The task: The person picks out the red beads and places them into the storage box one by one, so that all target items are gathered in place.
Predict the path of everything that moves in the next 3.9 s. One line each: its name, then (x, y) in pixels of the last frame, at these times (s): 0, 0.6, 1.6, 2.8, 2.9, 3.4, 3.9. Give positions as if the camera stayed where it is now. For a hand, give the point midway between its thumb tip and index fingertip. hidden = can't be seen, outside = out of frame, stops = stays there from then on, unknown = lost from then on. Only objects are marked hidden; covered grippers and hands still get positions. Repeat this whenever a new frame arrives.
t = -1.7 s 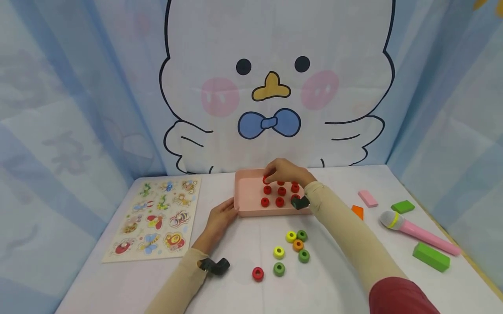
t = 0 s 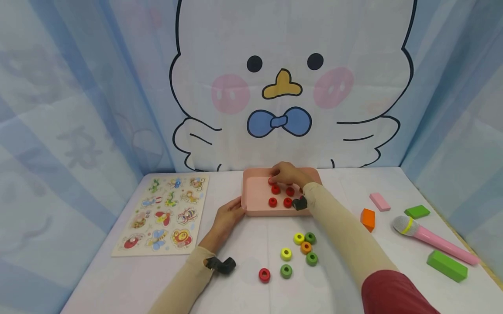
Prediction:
red bead: (264, 275) (264, 275) (264, 275) (263, 249) (265, 234) (261, 199) (257, 194)
right hand: (271, 178) (274, 180) (268, 243) (265, 248) (265, 235) (263, 199) (257, 194)

